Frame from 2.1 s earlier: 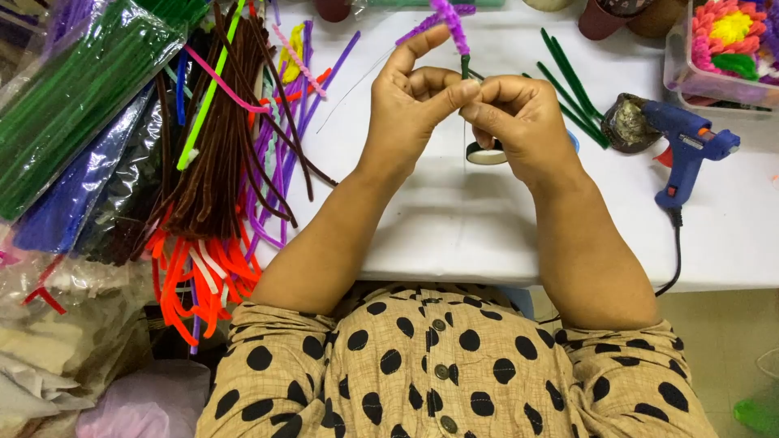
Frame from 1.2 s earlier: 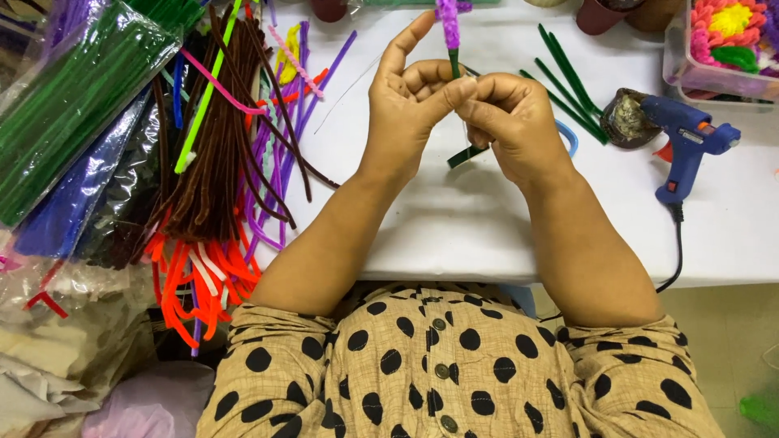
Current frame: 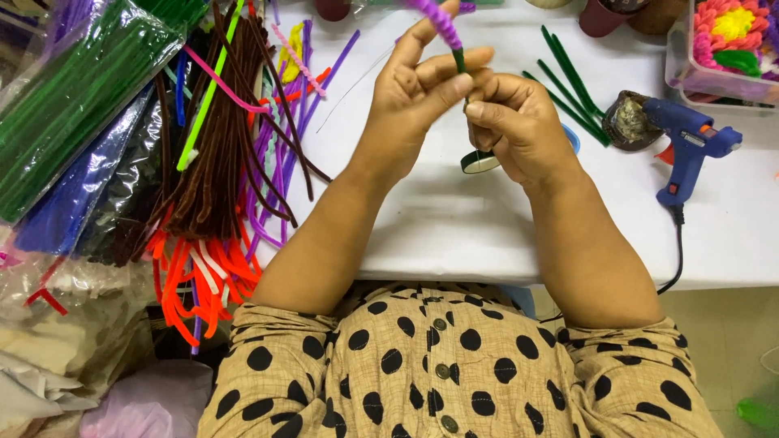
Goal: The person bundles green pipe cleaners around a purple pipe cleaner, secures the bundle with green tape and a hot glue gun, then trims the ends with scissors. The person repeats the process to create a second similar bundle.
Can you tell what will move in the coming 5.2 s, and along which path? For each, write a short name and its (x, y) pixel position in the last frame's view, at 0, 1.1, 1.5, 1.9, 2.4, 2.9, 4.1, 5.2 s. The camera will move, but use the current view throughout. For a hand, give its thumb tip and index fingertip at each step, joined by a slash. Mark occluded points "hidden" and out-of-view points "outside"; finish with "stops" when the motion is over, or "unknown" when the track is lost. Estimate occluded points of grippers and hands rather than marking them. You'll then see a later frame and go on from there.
purple pipe cleaner flower on wire stem: (459, 61) (456, 55) (456, 54) (463, 47) (450, 46) (445, 44) (452, 36) (437, 33)
green floral tape roll: (481, 161) (472, 155) (463, 163) (467, 162) (468, 160) (469, 155) (460, 165) (463, 158)
left hand: (471, 82)/(450, 8) (468, 76)/(439, 15) (471, 80)/(442, 16) (469, 77)/(441, 19) (465, 75)/(442, 43) (464, 72)/(452, 49) (457, 63)/(452, 24) (451, 63)/(459, 47)

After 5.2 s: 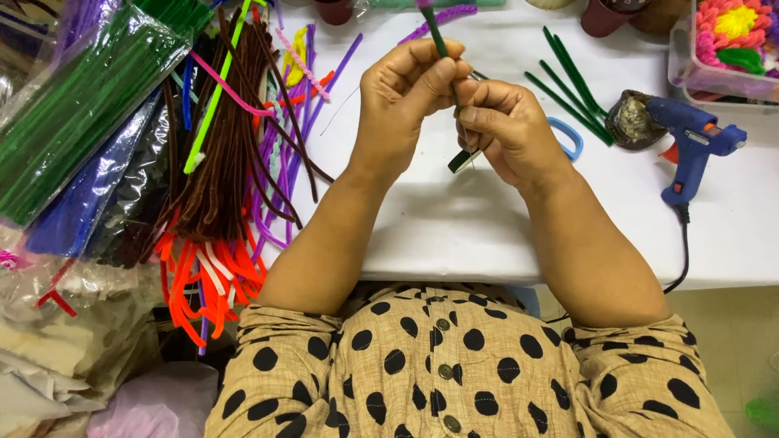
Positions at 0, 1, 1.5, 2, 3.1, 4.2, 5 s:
purple pipe cleaner flower on wire stem: (437, 36) (511, 11) (531, 20) (513, 17) (581, 32) (582, 38) (540, 12)
green floral tape roll: (464, 159) (481, 141) (482, 138) (460, 124) (475, 156) (476, 154) (472, 149)
short green pipe cleaner: (568, 109) (568, 109) (568, 109) (550, 94) (569, 42) (569, 48) (543, 20)
left hand: (451, 66)/(458, 50) (487, 99)/(481, 70) (474, 90)/(474, 68) (463, 75)/(470, 59) (482, 94)/(484, 64) (491, 104)/(497, 98) (474, 88)/(476, 81)
right hand: (461, 116)/(470, 120) (487, 77)/(495, 77) (482, 79)/(484, 80) (578, 106)/(565, 105) (605, 14)/(604, 15) (596, 20)/(597, 19) (489, 81)/(497, 80)

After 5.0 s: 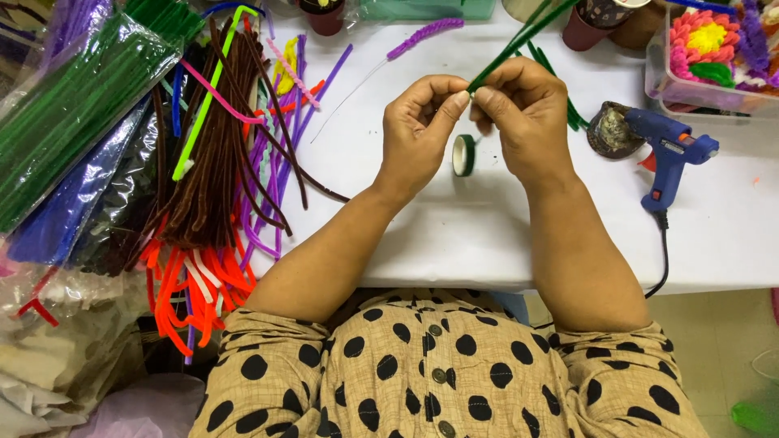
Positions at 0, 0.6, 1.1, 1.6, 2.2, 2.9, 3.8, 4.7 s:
purple pipe cleaner flower on wire stem: (526, 27) (518, 23) (523, 23) (473, 35) (467, 43) (448, 39) (447, 37) (440, 29)
green floral tape roll: (464, 156) (482, 160) (481, 164) (486, 124) (462, 194) (466, 179) (477, 177) (476, 173)
short green pipe cleaner: (529, 34) (520, 42) (505, 41) (466, 45) (450, 53) (462, 46) (431, 45) (437, 38)
left hand: (465, 97)/(467, 91) (474, 113)/(480, 113) (479, 113)/(479, 81) (469, 101)/(461, 96) (478, 117)/(474, 111) (468, 103)/(458, 93) (459, 104)/(459, 97) (463, 103)/(460, 88)
right hand: (479, 91)/(487, 91) (487, 101)/(490, 103) (487, 96)/(495, 102) (461, 113)/(462, 124) (455, 142)/(463, 145) (458, 107)/(465, 121) (461, 121)/(454, 119) (452, 111)/(459, 118)

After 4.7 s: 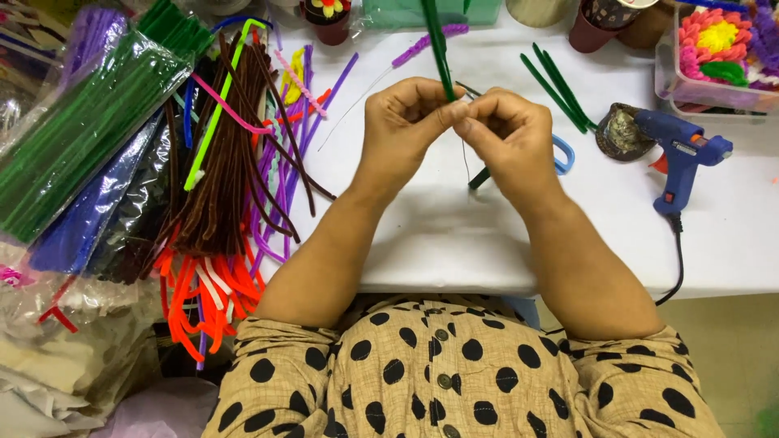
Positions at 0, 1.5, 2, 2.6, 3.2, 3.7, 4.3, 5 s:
purple pipe cleaner flower on wire stem: (441, 36) (488, 38) (492, 31) (498, 46) (505, 42) (514, 43) (534, 46) (532, 48)
green floral tape roll: (480, 179) (457, 163) (466, 180) (456, 175) (460, 182) (459, 181) stops
short green pipe cleaner: (438, 46) (485, 48) (489, 44) (495, 55) (501, 56) (505, 50) (526, 55) (524, 55)
short green pipe cleaner: (553, 95) (552, 89) (534, 37) (541, 54) (526, 49) (524, 43) (540, 48) (540, 48)
left hand: (465, 110)/(462, 95) (474, 105)/(471, 107) (475, 110)/(473, 110) (480, 115)/(478, 110) (487, 117)/(482, 117) (488, 116)/(485, 121) (478, 118)/(488, 105) (486, 126)/(488, 121)
right hand: (455, 118)/(462, 124) (573, 104)/(561, 89) (541, 75)/(537, 66) (508, 87)/(509, 82) (503, 92)/(509, 78) (486, 99)/(506, 86) (503, 85)/(518, 88) (501, 87)/(514, 84)

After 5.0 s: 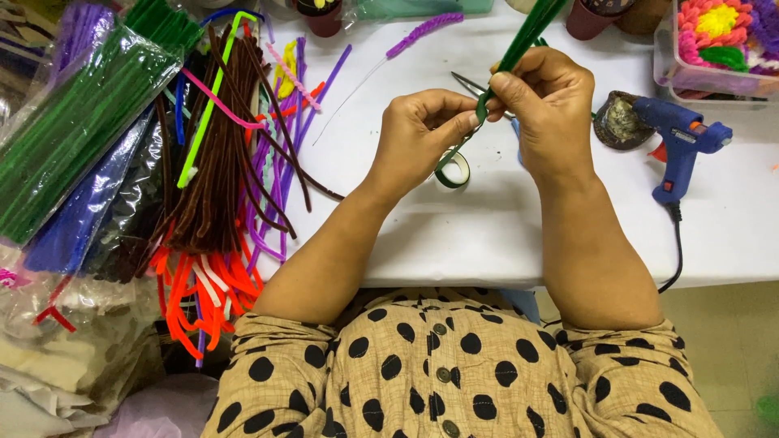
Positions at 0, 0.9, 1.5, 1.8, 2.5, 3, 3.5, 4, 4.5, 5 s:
purple pipe cleaner flower on wire stem: (523, 36) (480, 25) (499, 18) (489, 19) (485, 20) (502, 27) (486, 22) (459, 26) (439, 26) (434, 28)
green floral tape roll: (452, 169) (461, 161) (470, 165) (472, 169) (475, 181) (481, 182) (491, 177) (483, 185) stops
short green pipe cleaner: (516, 44) (473, 35) (488, 34) (479, 34) (477, 37) (494, 46) (475, 41) (451, 44) (434, 42) (430, 44)
short green pipe cleaner: (532, 36) (489, 35) (512, 31) (500, 31) (495, 34) (504, 40) (480, 41) (470, 42) (449, 40) (445, 42)
left hand: (478, 118)/(481, 112) (462, 95)/(462, 100) (462, 99)/(461, 106) (451, 99)/(455, 104) (467, 112)/(464, 119) (474, 129)/(478, 135) (451, 92)/(461, 80) (463, 107)/(456, 113) (457, 100)/(440, 118) (444, 83)/(433, 84)
right hand: (493, 78)/(506, 74) (468, 115)/(486, 112) (465, 99)/(480, 100) (462, 100)/(475, 100) (477, 99)/(472, 95) (478, 119)/(476, 116) (466, 112)/(464, 109) (463, 122)/(460, 127) (456, 116)/(457, 118) (448, 120)/(455, 126)

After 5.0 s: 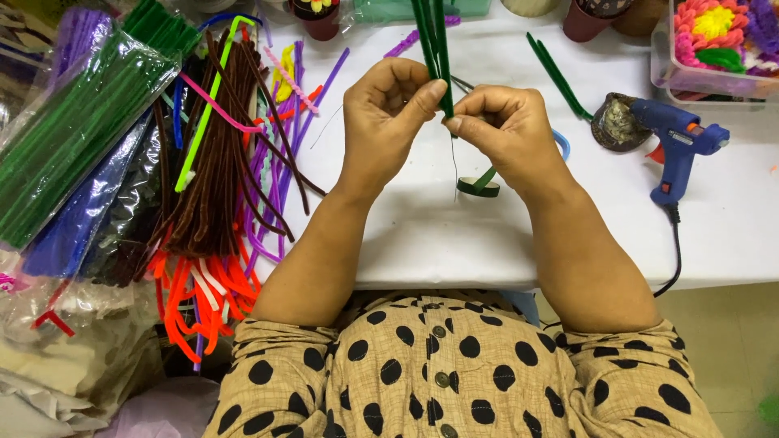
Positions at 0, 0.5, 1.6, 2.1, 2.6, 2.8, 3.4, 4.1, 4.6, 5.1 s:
purple pipe cleaner flower on wire stem: (431, 30) (448, 34) (451, 41) (462, 36) (438, 37) (419, 33) (420, 30) (437, 14) (416, 30) (433, 26)
short green pipe cleaner: (427, 46) (437, 51) (440, 58) (447, 54) (431, 54) (414, 48) (417, 51) (435, 36) (403, 48) (415, 48)
short green pipe cleaner: (442, 44) (458, 51) (465, 54) (470, 48) (449, 49) (433, 46) (433, 47) (447, 33) (436, 37) (443, 45)
left hand: (442, 85)/(430, 86) (445, 92)/(443, 81) (442, 96)/(450, 86) (447, 99)/(455, 90) (450, 102)/(435, 121) (438, 92)/(424, 112) (442, 110)/(430, 126) (452, 98)/(436, 70) (453, 99)/(446, 95) (454, 118)/(445, 117)
right hand: (446, 122)/(453, 128) (447, 129)/(447, 133) (446, 133)/(455, 140) (450, 133)/(466, 145) (447, 128)/(449, 136) (438, 132)/(445, 128) (451, 147)/(448, 146) (455, 114)/(455, 116) (449, 110)/(453, 116) (451, 134)/(455, 135)

